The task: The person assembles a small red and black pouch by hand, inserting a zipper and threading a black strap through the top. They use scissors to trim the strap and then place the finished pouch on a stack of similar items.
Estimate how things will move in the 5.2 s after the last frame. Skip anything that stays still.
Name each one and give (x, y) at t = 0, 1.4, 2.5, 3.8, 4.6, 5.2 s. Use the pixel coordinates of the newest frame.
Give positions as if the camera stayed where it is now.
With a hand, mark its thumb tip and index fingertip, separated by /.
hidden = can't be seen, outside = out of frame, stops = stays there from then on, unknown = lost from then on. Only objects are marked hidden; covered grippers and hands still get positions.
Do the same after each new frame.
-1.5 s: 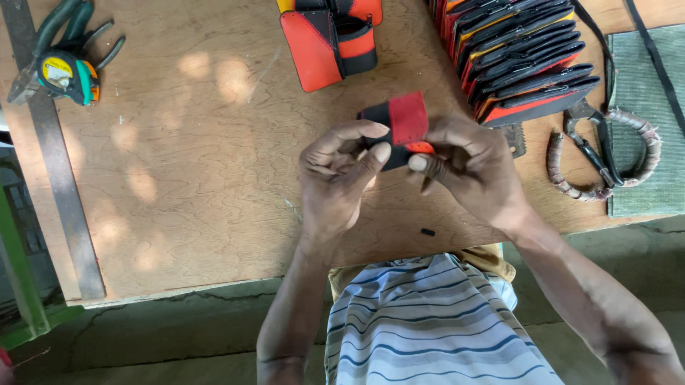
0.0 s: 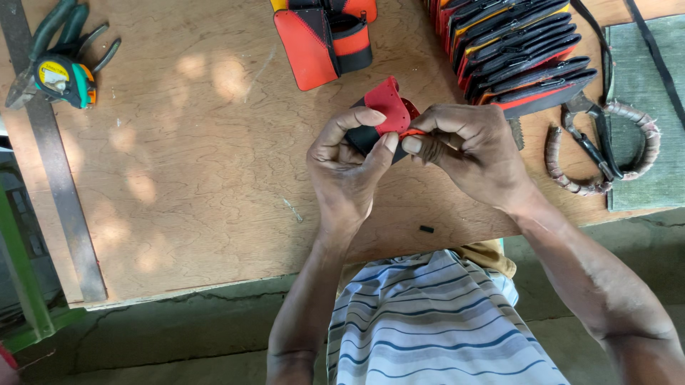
red and black leather pouch: (385, 120) (393, 156) (392, 143) (392, 150) stops
left hand: (390, 138)/(377, 117) (360, 164)/(353, 149) (382, 163)/(375, 139) (390, 170)/(372, 146) (386, 159)/(375, 137) (386, 161)/(377, 144)
right hand: (407, 147)/(406, 142) (421, 171)/(419, 148) (411, 157)/(414, 133) (404, 170)/(416, 139) (400, 160)/(419, 145) (401, 160)/(419, 147)

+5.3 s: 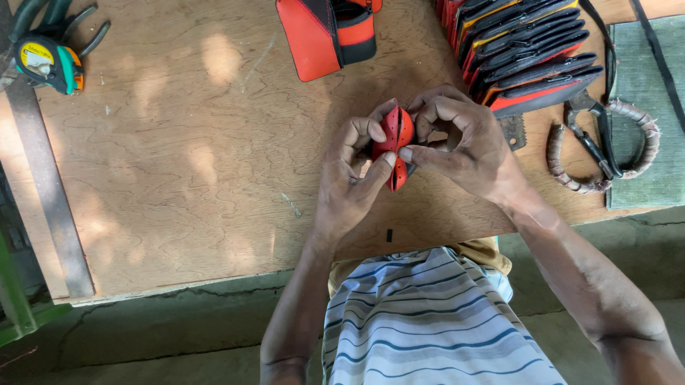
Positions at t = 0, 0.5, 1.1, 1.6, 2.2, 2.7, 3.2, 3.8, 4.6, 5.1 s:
red and black leather pouch: (396, 145) (393, 146) (392, 146) (397, 150) (398, 160) (401, 161) (403, 166) (407, 170) (412, 170) (414, 166)
left hand: (390, 154)/(384, 136) (391, 147)/(385, 136) (390, 149)/(381, 101) (392, 138)/(387, 101) (398, 148)/(396, 109) (391, 137)/(398, 106) (398, 150)/(403, 118) (398, 152)/(409, 122) (402, 157)/(415, 130) (408, 158)/(413, 123)
right hand: (405, 156)/(427, 143) (406, 153)/(424, 146) (406, 140)/(432, 140) (405, 140)/(432, 135) (403, 142)/(429, 143) (407, 138)/(421, 133) (407, 144)/(421, 139) (410, 151)/(422, 143) (414, 161)/(424, 149) (418, 158)/(427, 146)

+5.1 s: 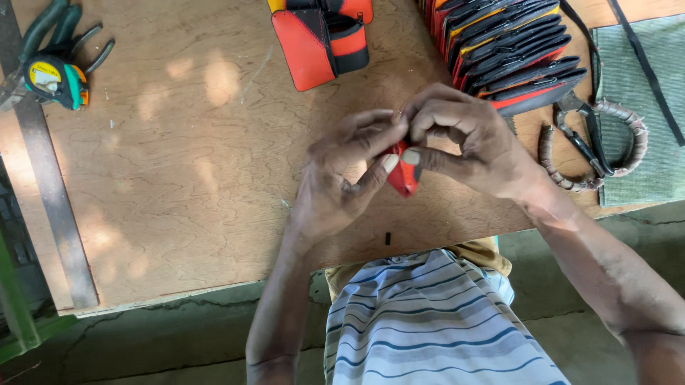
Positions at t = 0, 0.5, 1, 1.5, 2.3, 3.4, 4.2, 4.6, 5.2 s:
red and black leather pouch: (404, 169) (396, 161) (389, 157) (388, 157) (381, 159) (377, 161) (376, 142) (370, 142) (373, 160)
left hand: (397, 161)/(401, 128) (387, 173)/(375, 154) (393, 173)/(384, 155) (386, 177)/(375, 156) (384, 182)/(366, 155) (380, 189)/(363, 157) (361, 147)/(362, 132) (358, 145)/(357, 123) (377, 165)/(368, 143)
right hand: (408, 161)/(415, 149) (406, 169)/(412, 151) (406, 179)/(411, 154) (406, 177)/(405, 156) (401, 183)/(401, 160) (398, 185)/(397, 164) (395, 174)/(384, 130) (392, 165)/(379, 129) (393, 171)/(378, 130)

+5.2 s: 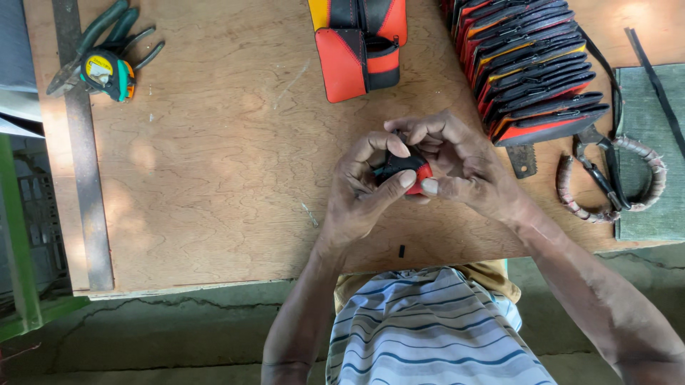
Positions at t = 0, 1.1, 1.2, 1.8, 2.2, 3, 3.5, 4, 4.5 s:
red and black leather pouch: (406, 170) (405, 138) (404, 139) (410, 146) (414, 148) (417, 153) (419, 157) (417, 162) (415, 165)
left hand: (409, 176)/(403, 154) (389, 168)/(365, 145) (379, 170)/(360, 140) (407, 154)/(390, 115) (415, 148)/(402, 96) (411, 146)/(397, 101) (412, 145)/(406, 107) (409, 141)/(407, 118) (403, 140)/(404, 123)
right hand: (426, 182)/(413, 143) (432, 186)/(425, 111) (433, 167)/(431, 108) (432, 144)/(439, 122) (432, 138)/(440, 124) (427, 143)/(433, 137) (429, 141)/(428, 136) stops

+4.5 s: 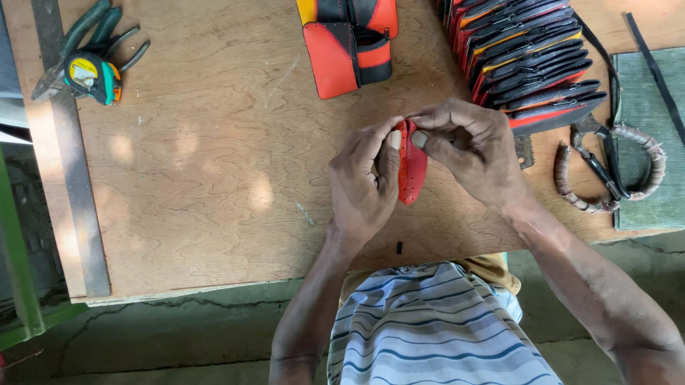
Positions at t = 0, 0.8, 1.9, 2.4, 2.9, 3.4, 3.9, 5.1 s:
red and black leather pouch: (409, 160) (408, 162) (408, 163) (407, 161) (409, 164) (397, 157) (402, 157) (393, 158)
left hand: (395, 135)/(397, 118) (395, 136)/(395, 121) (394, 135)/(396, 124) (393, 137)/(395, 118) (397, 136)/(399, 120) (386, 135)/(388, 115) (388, 141)/(366, 98) (382, 159)/(376, 129)
right hand: (421, 138)/(417, 129) (418, 140)/(415, 126) (416, 139)/(412, 127) (414, 138)/(413, 128) (417, 139)/(414, 132) (412, 147)/(409, 126) (413, 156)/(410, 131) (410, 163)/(403, 135)

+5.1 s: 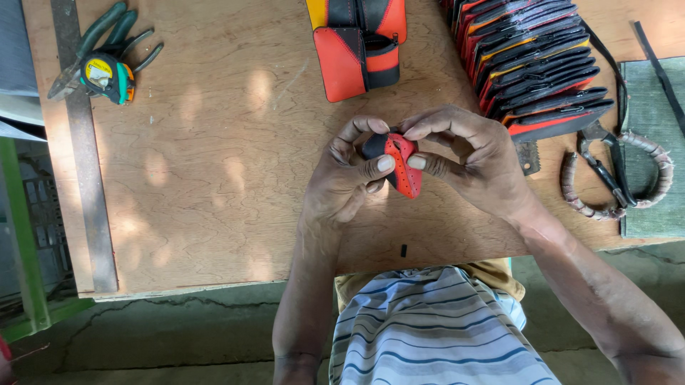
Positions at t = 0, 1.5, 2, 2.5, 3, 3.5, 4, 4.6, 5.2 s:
red and black leather pouch: (397, 160) (393, 165) (398, 162) (400, 171) (404, 169) (386, 151) (379, 155) (382, 157) (394, 159)
left hand: (386, 160)/(380, 131) (388, 174)/(386, 144) (402, 186)/(397, 155) (405, 188)/(401, 156) (408, 187)/(410, 152) (389, 169)/(392, 138) (377, 175)/(381, 143) (385, 175)/(386, 142) (409, 182)/(403, 150)
right hand: (413, 165)/(407, 137) (419, 163)/(410, 141) (424, 178)/(411, 145) (427, 180)/(412, 145) (429, 182)/(418, 144) (410, 166)/(399, 127) (402, 176)/(394, 137) (405, 177)/(391, 137) (421, 180)/(407, 142)

